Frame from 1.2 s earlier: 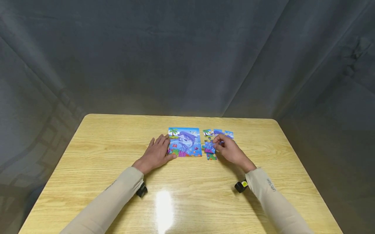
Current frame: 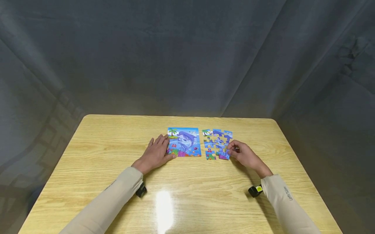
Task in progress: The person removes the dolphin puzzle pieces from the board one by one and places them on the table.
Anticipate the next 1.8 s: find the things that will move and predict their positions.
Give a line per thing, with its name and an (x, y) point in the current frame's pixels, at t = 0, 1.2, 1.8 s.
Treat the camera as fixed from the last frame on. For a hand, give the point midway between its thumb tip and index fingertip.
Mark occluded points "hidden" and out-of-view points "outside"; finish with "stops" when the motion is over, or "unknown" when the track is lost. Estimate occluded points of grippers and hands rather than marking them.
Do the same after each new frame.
right hand: (231, 152) (229, 151) (222, 148)

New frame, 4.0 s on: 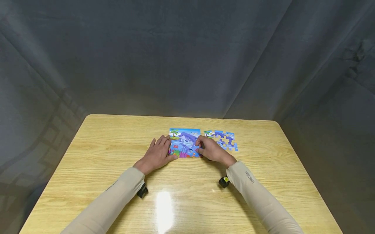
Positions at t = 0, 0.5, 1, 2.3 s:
blue corner jigsaw piece with red fish: (197, 153) (195, 150) (201, 150) (219, 148)
right hand: (198, 150) (199, 147) (205, 147) (225, 147)

